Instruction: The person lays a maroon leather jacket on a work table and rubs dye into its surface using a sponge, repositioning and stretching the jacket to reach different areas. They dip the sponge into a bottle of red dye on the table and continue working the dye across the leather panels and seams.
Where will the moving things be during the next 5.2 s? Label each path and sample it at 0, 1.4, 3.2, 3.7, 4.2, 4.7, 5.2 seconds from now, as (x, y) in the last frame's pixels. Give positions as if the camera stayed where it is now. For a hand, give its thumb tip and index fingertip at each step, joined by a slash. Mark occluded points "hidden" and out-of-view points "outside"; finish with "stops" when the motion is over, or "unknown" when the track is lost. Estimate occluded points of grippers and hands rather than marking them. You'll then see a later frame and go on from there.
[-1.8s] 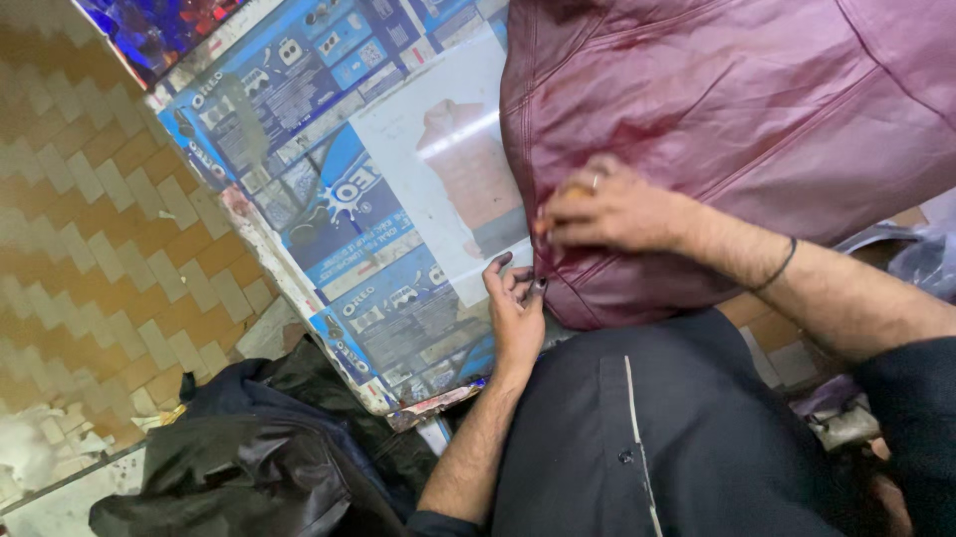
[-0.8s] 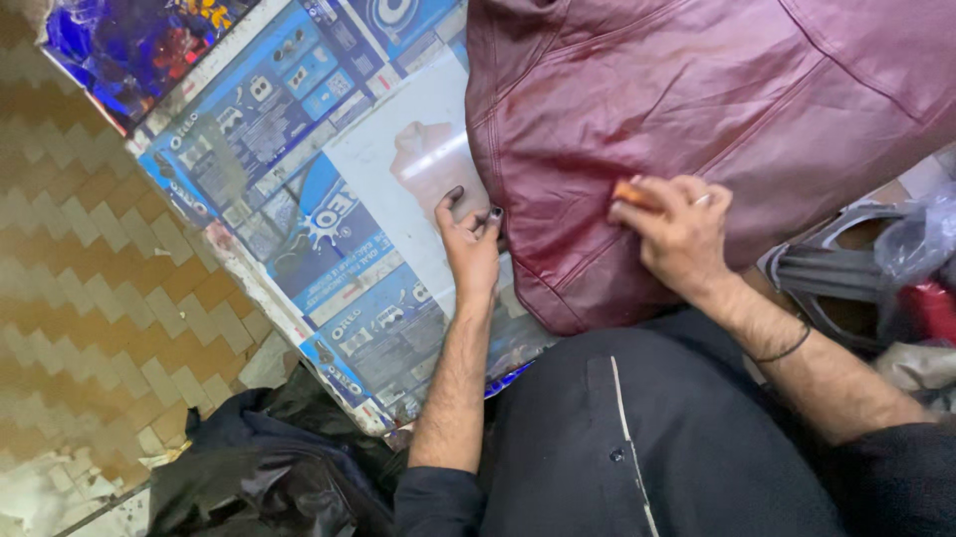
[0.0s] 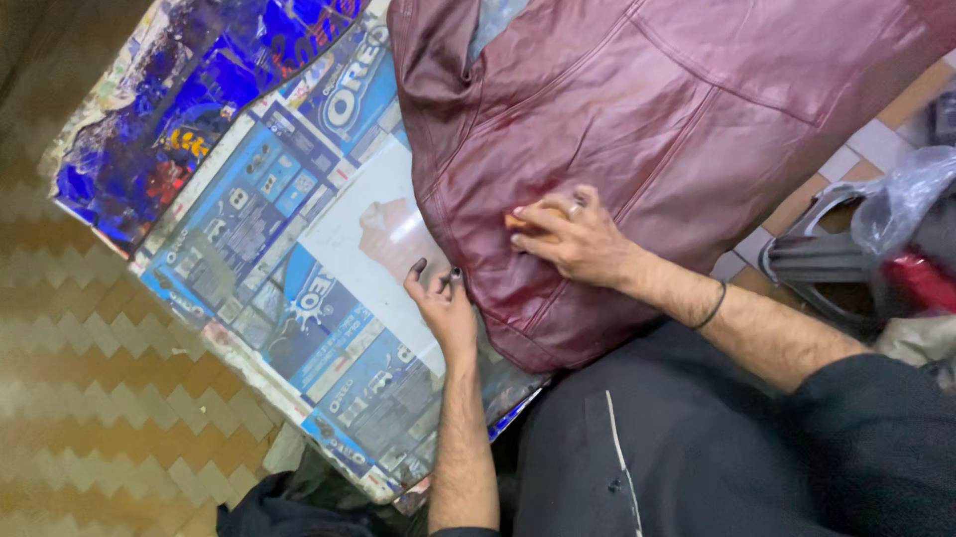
maroon leather jacket: (657, 142) (912, 1) (753, 3) outside outside outside (745, 11)
orange sponge stained with red dye: (526, 219) outside stops
left hand: (456, 273)/(421, 259) (698, 148)/(676, 135) unknown
right hand: (543, 230)/(520, 226) outside outside outside outside outside outside

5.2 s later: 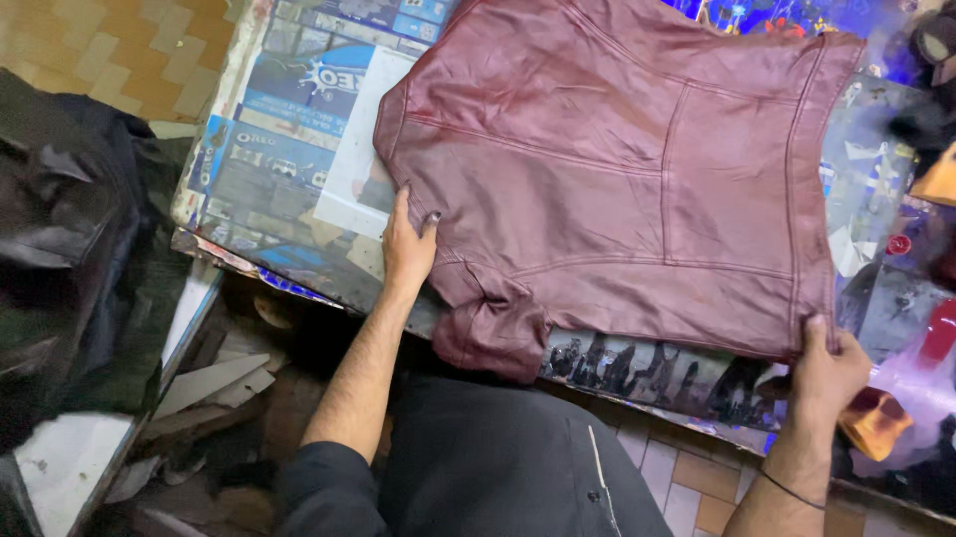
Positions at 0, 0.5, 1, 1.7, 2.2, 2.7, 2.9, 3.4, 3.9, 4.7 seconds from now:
maroon leather jacket: (620, 172) (615, 201) (610, 218) (573, 216) (590, 232) (614, 254) (607, 242) (604, 235) (594, 198) (604, 197)
orange sponge stained with red dye: (875, 422) (875, 422) (854, 422) outside (917, 443) (680, 329) (667, 325) (530, 211) (542, 109) (538, 90)
left hand: (441, 215)/(406, 182) (435, 272)/(400, 237) (436, 293)/(412, 256) (430, 309)/(406, 284) (430, 319)/(405, 288) (455, 357)/(442, 323) (444, 355)/(441, 321) (472, 79)/(446, 52) (476, 60)/(486, 10) (480, 65)/(488, 15)
right hand: (807, 313)/(805, 341) (835, 418)/(884, 429) (852, 427)/(886, 423) outside (928, 446)/(939, 432) (708, 356)/(701, 324) (696, 337)/(681, 305) (531, 225)/(546, 200) (516, 128)/(514, 108) (517, 114)/(515, 100)

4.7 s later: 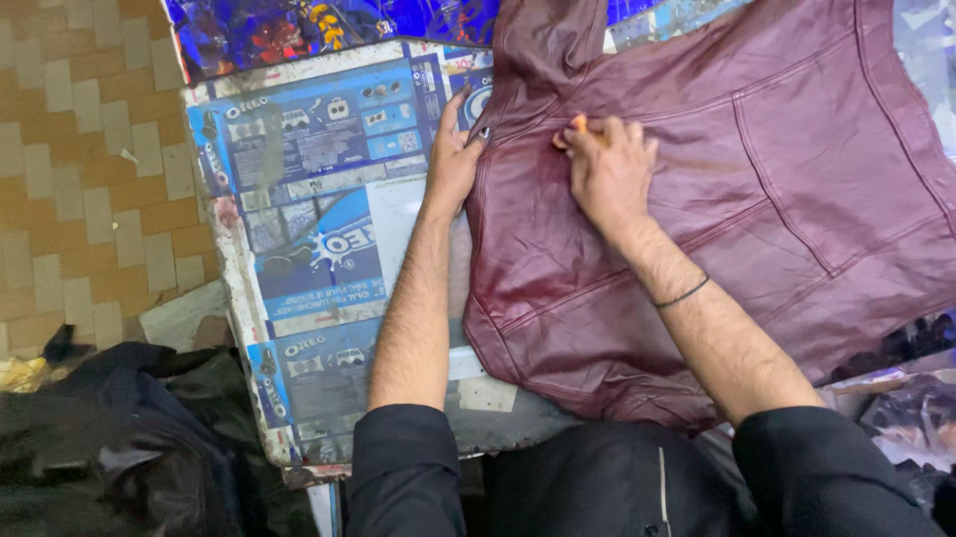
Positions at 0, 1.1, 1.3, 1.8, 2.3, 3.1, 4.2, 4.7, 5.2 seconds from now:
maroon leather jacket: (710, 201) (705, 186) (700, 186) (702, 189) (697, 192) (691, 197) (724, 163) (739, 166) (727, 175)
orange sponge stained with red dye: (575, 130) (557, 117) (542, 163) (512, 175) (496, 184) (562, 107) hidden hidden outside
left hand: (489, 134)/(469, 78) (495, 118)/(474, 66) (497, 116)/(475, 61) (495, 113)/(468, 59) (497, 106)/(470, 54) (499, 100)/(470, 52) (536, 70)/(522, 34) (554, 82)/(548, 64) (571, 91)/(544, 96)
right hand: (564, 166)/(554, 152) (547, 151)/(532, 139) (554, 177)/(533, 169) (537, 180)/(520, 170) (531, 184)/(508, 176) (559, 118)/(552, 104) unknown

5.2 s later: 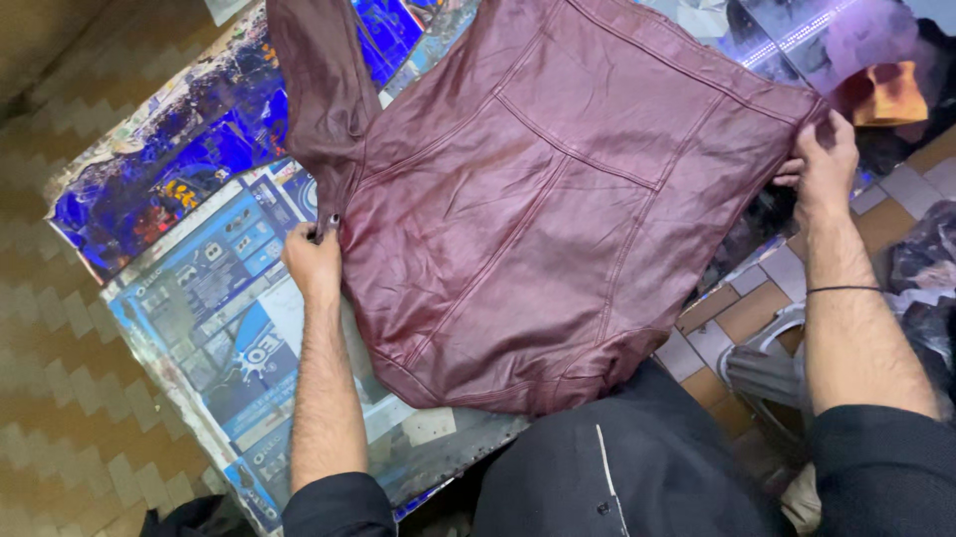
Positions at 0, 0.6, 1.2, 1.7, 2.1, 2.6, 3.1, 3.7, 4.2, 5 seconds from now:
maroon leather jacket: (545, 194) (503, 173) (515, 180) (533, 163) (553, 166) (562, 169) stops
orange sponge stained with red dye: (884, 95) (884, 95) (884, 95) (884, 95) (884, 95) (884, 95) (948, 58) (637, 104) (668, 141) (677, 163)
left hand: (335, 204)/(319, 217) (294, 128)/(248, 117) (421, 383)/(373, 391) (488, 330)/(431, 334) (524, 325)/(480, 319) (625, 249)/(590, 209) (644, 171)/(620, 139) (651, 180)/(623, 153) (654, 184)/(624, 159) (660, 197)/(634, 163)
right hand: (799, 116)/(832, 92) (744, 153)/(797, 112) (804, 150)/(828, 132) (747, 105)/(757, 70) (768, 99)/(784, 47) (752, 125)/(760, 64) (941, 72)/outside (665, 108)/(641, 110) (694, 142)/(669, 151) (706, 158)/(678, 167)

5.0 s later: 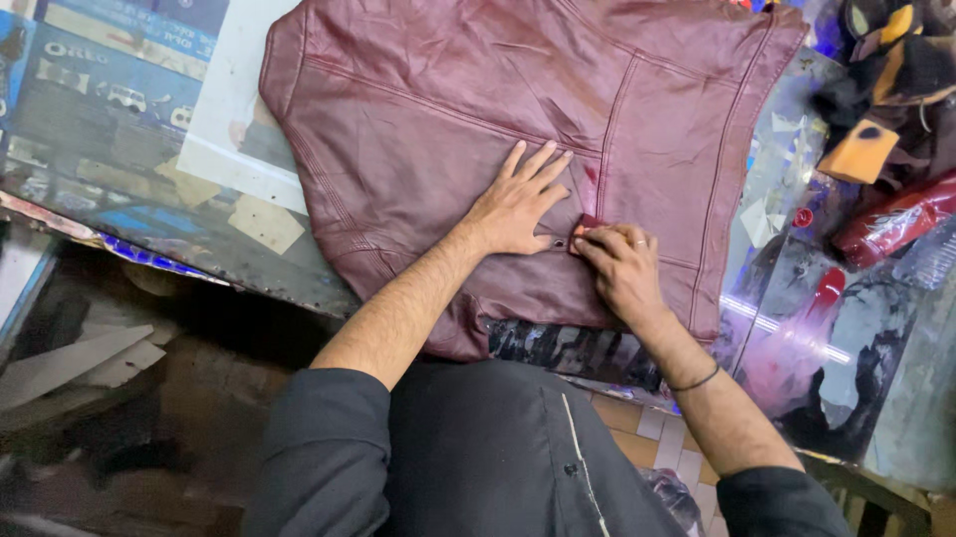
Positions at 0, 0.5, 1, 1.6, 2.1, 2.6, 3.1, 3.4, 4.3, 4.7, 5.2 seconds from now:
orange sponge stained with red dye: (586, 236) (591, 237) (610, 269) (592, 226) (591, 191) (605, 166) (592, 175) (593, 212) (603, 223) (600, 198) (599, 243)
left hand: (547, 243)/(563, 196) (540, 252)/(556, 199) (527, 254)/(550, 201) (523, 255)/(546, 174) (524, 251)/(542, 164) (525, 249)/(544, 161) (539, 242)/(562, 159) stops
right hand: (605, 251)/(583, 233) (593, 271)/(584, 244) (590, 269)/(602, 254) (576, 231)/(575, 220) (577, 194)/(576, 189) (592, 174)/(584, 166) (580, 196)/(569, 179) (597, 220)/(579, 210) (598, 235)/(584, 230) (594, 214)/(579, 206) (589, 256)/(581, 251)

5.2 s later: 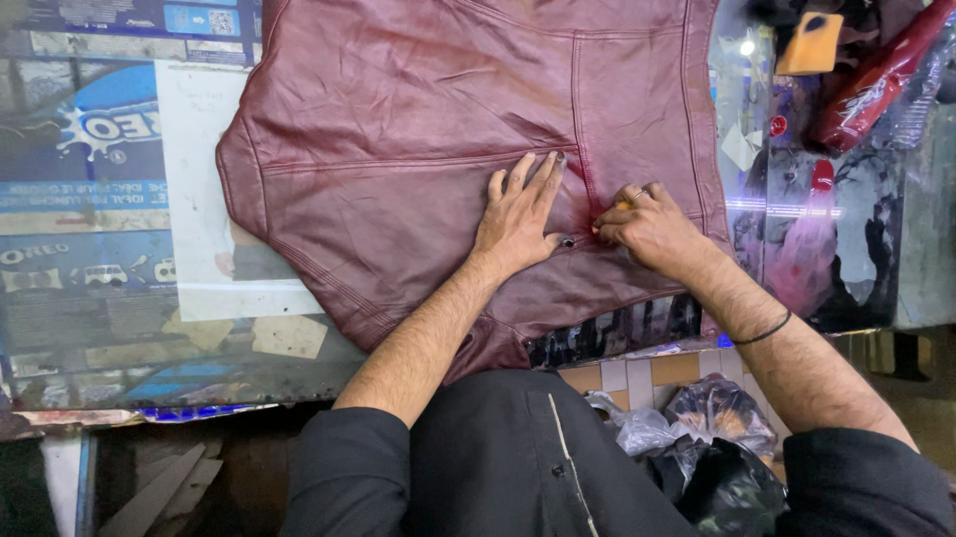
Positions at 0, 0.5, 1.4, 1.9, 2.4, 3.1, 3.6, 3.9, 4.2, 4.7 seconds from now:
orange sponge stained with red dye: (611, 216) (640, 190) (604, 146) (592, 87) (590, 48) (596, 138) (688, 230) (825, 260) (829, 264) (827, 188)
left hand: (562, 242)/(559, 158) (560, 241)/(563, 161) (554, 246)/(549, 167) (557, 246)/(549, 165) (556, 244)/(550, 166) (553, 248)/(548, 168) (553, 252)/(552, 180) (554, 250)/(561, 195) (582, 255)/(575, 204) (584, 247)/(574, 198)
right hand: (615, 241)/(604, 236) (648, 209)/(646, 189) (610, 165)/(597, 157) (602, 105)/(585, 101) (597, 60)/(585, 63) (605, 161)/(594, 146) (683, 252)/(679, 236) (809, 267)/(834, 253) (802, 275)/(816, 261) (815, 202)/(824, 189)

